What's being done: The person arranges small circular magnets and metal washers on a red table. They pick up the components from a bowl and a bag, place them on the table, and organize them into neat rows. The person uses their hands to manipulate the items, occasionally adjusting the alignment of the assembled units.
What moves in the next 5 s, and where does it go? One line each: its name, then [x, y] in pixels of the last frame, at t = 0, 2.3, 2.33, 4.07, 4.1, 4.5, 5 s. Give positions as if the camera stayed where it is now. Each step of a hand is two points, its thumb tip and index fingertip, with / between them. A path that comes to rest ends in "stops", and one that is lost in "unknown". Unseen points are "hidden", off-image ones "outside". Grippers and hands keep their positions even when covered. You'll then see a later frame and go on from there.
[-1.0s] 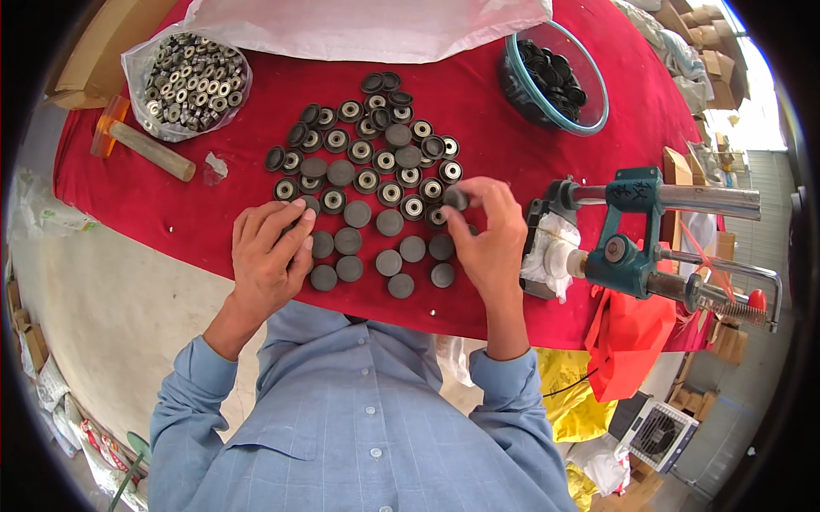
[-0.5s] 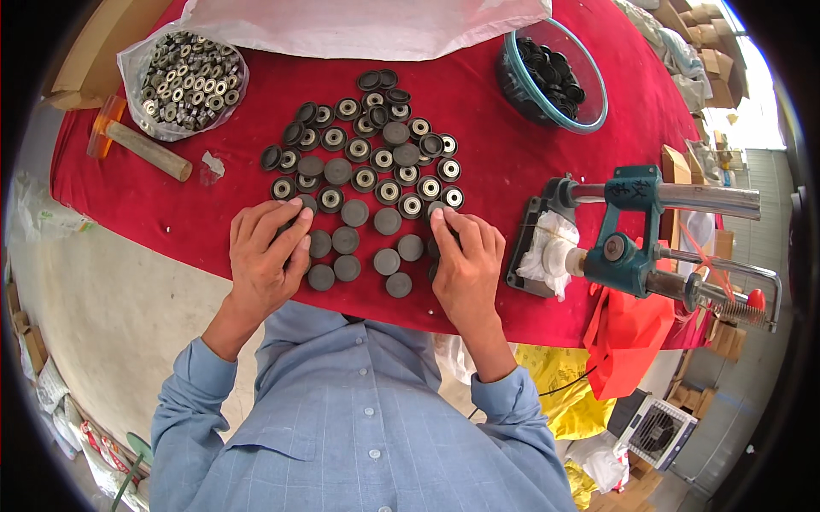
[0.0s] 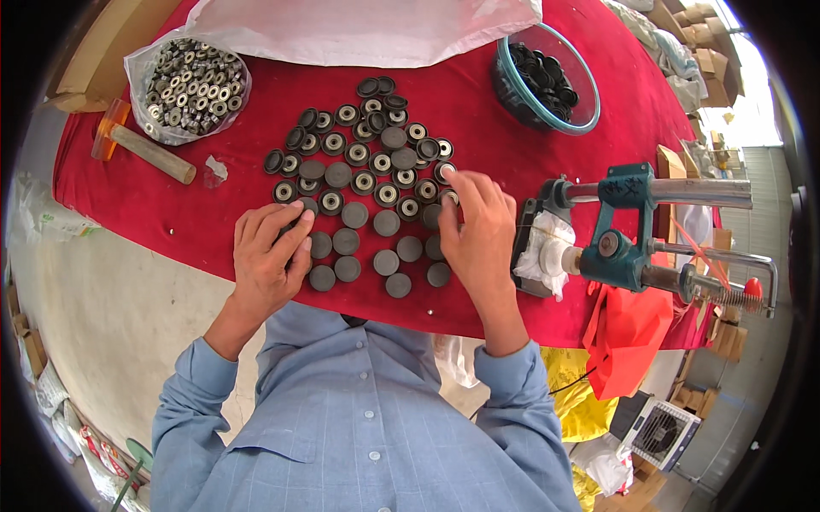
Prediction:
black round cap: [428, 150] [428, 150] [428, 150] [447, 145] [453, 147] [469, 197] [451, 199]
black round cap: [273, 161] [273, 161] [273, 161] [277, 188] [279, 187] stops
left hand: [302, 241]/[311, 214] [311, 222]/[311, 177] [310, 223]/[311, 179] [281, 206]/[286, 190] [280, 206]/[286, 191] [269, 212]/[282, 198] [273, 210]/[281, 198]
right hand: [441, 206]/[442, 175] [341, 241]/[335, 203] [341, 240]/[335, 203] [448, 151]/[455, 138] [453, 152]/[460, 141] [468, 200]/[469, 185] [457, 224]/[450, 200]

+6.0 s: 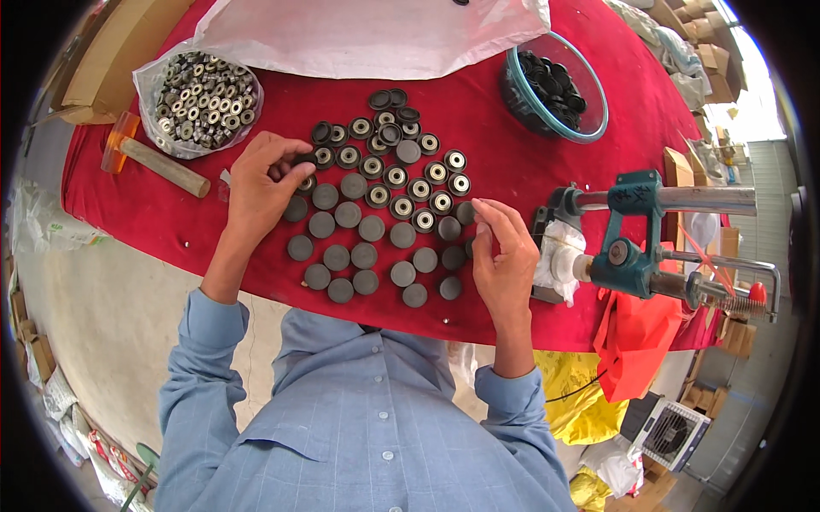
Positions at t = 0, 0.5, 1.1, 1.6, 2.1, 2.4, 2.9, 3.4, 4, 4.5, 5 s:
black round cap: [302, 157] [294, 144] [293, 136] [305, 178] [302, 184] stops
black round cap: [322, 132] [322, 132] [321, 129] [436, 188] [457, 215] [428, 214] [422, 216] [423, 219] stops
left hand: [306, 169]/[304, 149] [294, 185]/[294, 175] [290, 152]/[291, 132] [300, 194]/[306, 176] [300, 223]/[302, 190] stops
right hand: [483, 226]/[477, 200] [444, 211]/[432, 190] [326, 135]/[332, 125] [438, 197]/[441, 178] [459, 220]/[461, 198] [437, 225]/[435, 210] [429, 247]/[426, 221] [433, 248]/[426, 225] [437, 246]/[429, 218] [416, 184]/[406, 158] [395, 146]/[387, 123]

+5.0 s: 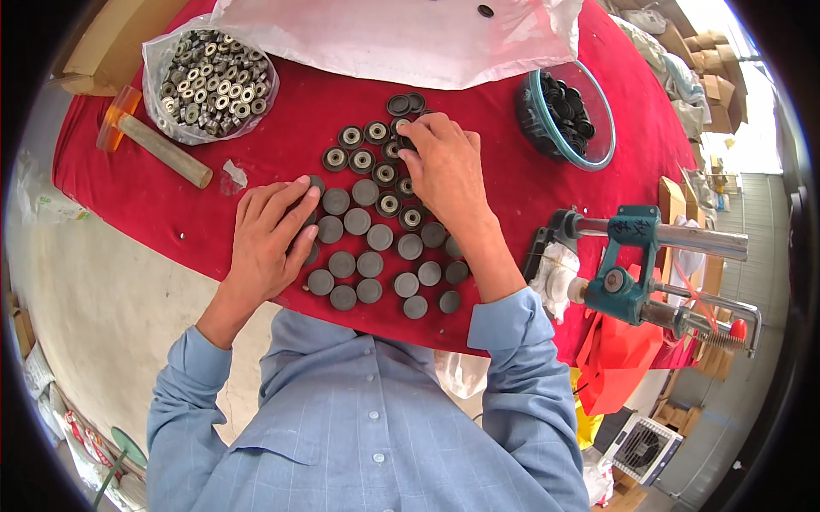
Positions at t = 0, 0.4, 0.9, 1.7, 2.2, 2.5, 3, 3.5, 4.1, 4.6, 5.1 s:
black round cap: [406, 141] [421, 159] [414, 206] [409, 216] stops
black round cap: [427, 122] [427, 122] [427, 122] [427, 122] [436, 116] [424, 177] [387, 202] stops
black round cap: [415, 102] [415, 102] [415, 102] [415, 102] [415, 102] [415, 102] [415, 102] [415, 102] [415, 102] [412, 96] [459, 209]
black round cap: [398, 105] [398, 105] [398, 105] [398, 105] [398, 105] [398, 105] [398, 105] [398, 105] [398, 105] [398, 105] [381, 103]
right hand: [406, 153]/[401, 129] [415, 167]/[418, 150] [413, 220]/[416, 213] [426, 246]/[414, 226] [429, 121]/[438, 108] [415, 181]/[418, 166] [392, 213]/[392, 205] [391, 238]/[387, 218] [394, 231]/[385, 211] [412, 105]/[412, 90] [460, 216]/[459, 202]

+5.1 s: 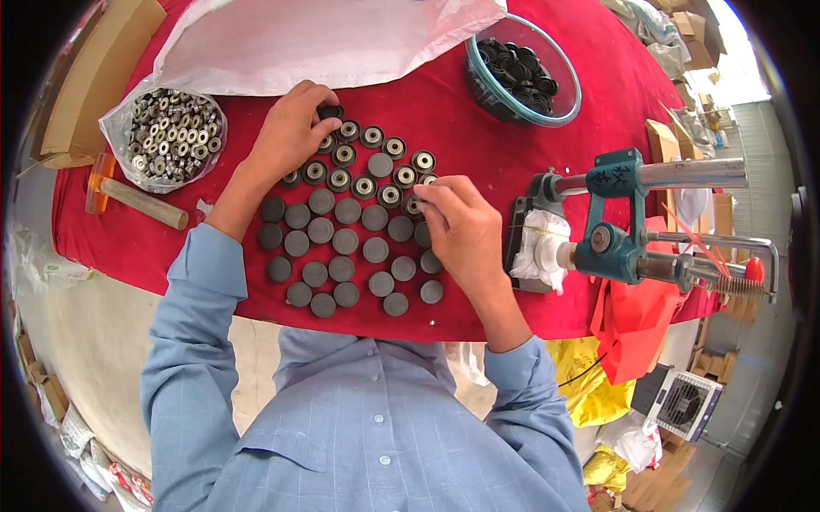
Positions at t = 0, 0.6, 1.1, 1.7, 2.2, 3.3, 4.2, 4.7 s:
black round cap: [329, 113] [262, 150] [288, 174] [287, 182] hidden hidden hidden hidden
black round cap: hidden hidden hidden hidden hidden [396, 137] [466, 189] [459, 187]
black round cap: hidden hidden hidden hidden hidden hidden [280, 156] [300, 155]
left hand: [332, 124]/[331, 104] [261, 156]/[265, 133] [281, 190]/[285, 165] [292, 225]/[284, 175] [304, 237]/[289, 179] [322, 192]/[312, 130] [282, 157]/[287, 139] [289, 186]/[297, 159]
right hand: [424, 205]/[420, 191] [408, 235]/[405, 214] [408, 229]/[402, 213] [474, 155]/[472, 132] [464, 65]/[489, 40] [374, 138]/[370, 118] [465, 193]/[467, 174] [456, 194]/[460, 177]

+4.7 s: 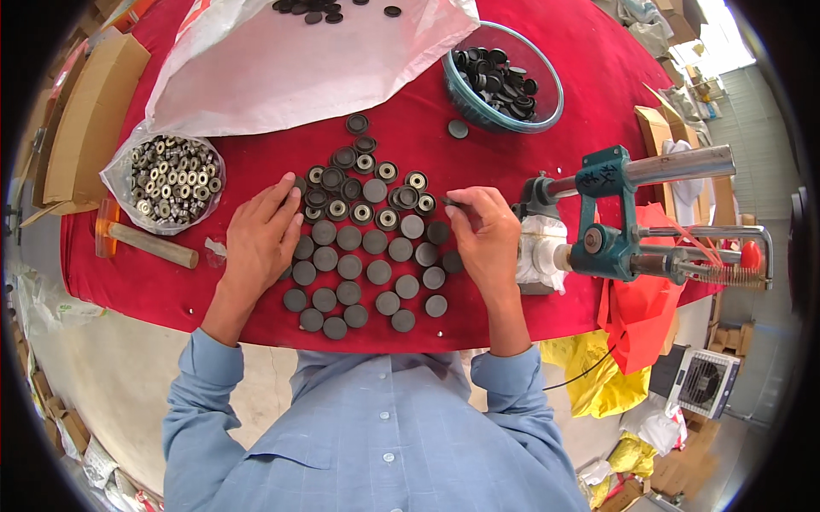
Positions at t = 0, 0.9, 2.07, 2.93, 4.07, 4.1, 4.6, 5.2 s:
black round cap: [454, 201] [426, 206] hidden hidden [430, 209] stops
black round cap: [406, 197] [406, 197] [390, 212] [387, 221] hidden hidden hidden hidden
left hand: [291, 216]/[296, 190] [291, 222]/[295, 191] [299, 230]/[299, 188] [319, 214]/[322, 194] [312, 227]/[313, 206] [312, 231]/[314, 208] [315, 260]/[317, 219] [310, 259]/[319, 220]
right hand: [452, 209]/[453, 192] [441, 239]/[428, 208] [395, 222]/[394, 214] [390, 225]/[386, 202] [368, 219]/[365, 210] [369, 219]/[366, 210] [373, 225]/[366, 213] [370, 248]/[368, 231]

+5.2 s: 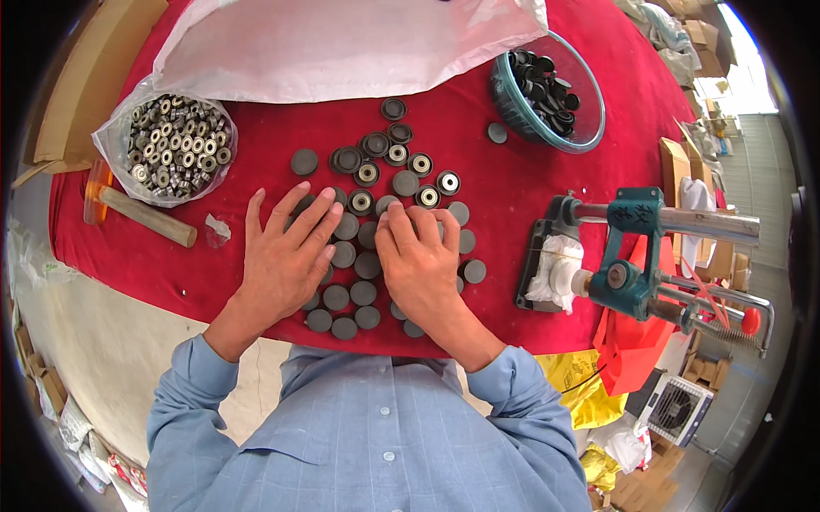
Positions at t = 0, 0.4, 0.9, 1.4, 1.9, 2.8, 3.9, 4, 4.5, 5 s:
black round cap: [497, 132] [501, 129] [461, 180] [444, 182] [445, 187] [445, 189] hidden hidden hidden hidden
black round cap: [304, 161] [304, 161] [334, 154] [333, 156] [335, 159] [341, 160] hidden hidden hidden hidden
black round cap: [375, 145] [375, 145] [375, 145] [375, 145] [375, 145] [375, 145] [374, 150] [375, 151] [348, 129] [369, 141]
black round cap: [400, 133] [400, 133] [400, 133] [400, 133] [400, 133] [400, 133] [425, 156] [419, 159] [416, 163] [414, 164]
left hand: [321, 248]/[335, 208] [325, 235]/[339, 201] [342, 178]/[350, 150] [336, 158]/[340, 139] [329, 154]/[331, 143] [335, 197]/[341, 164] [364, 161]/[367, 131] [368, 161]/[372, 132] [351, 137]/[354, 111] [362, 161]/[370, 146]
right hand: [388, 244]/[388, 226] [490, 144]/[496, 118] [452, 187]/[462, 172] [447, 199]/[445, 173] [455, 223]/[451, 179] [448, 239]/[441, 196] [427, 160]/[427, 146] [425, 168]/[422, 157] [427, 199]/[419, 167] [421, 125]/[424, 108]

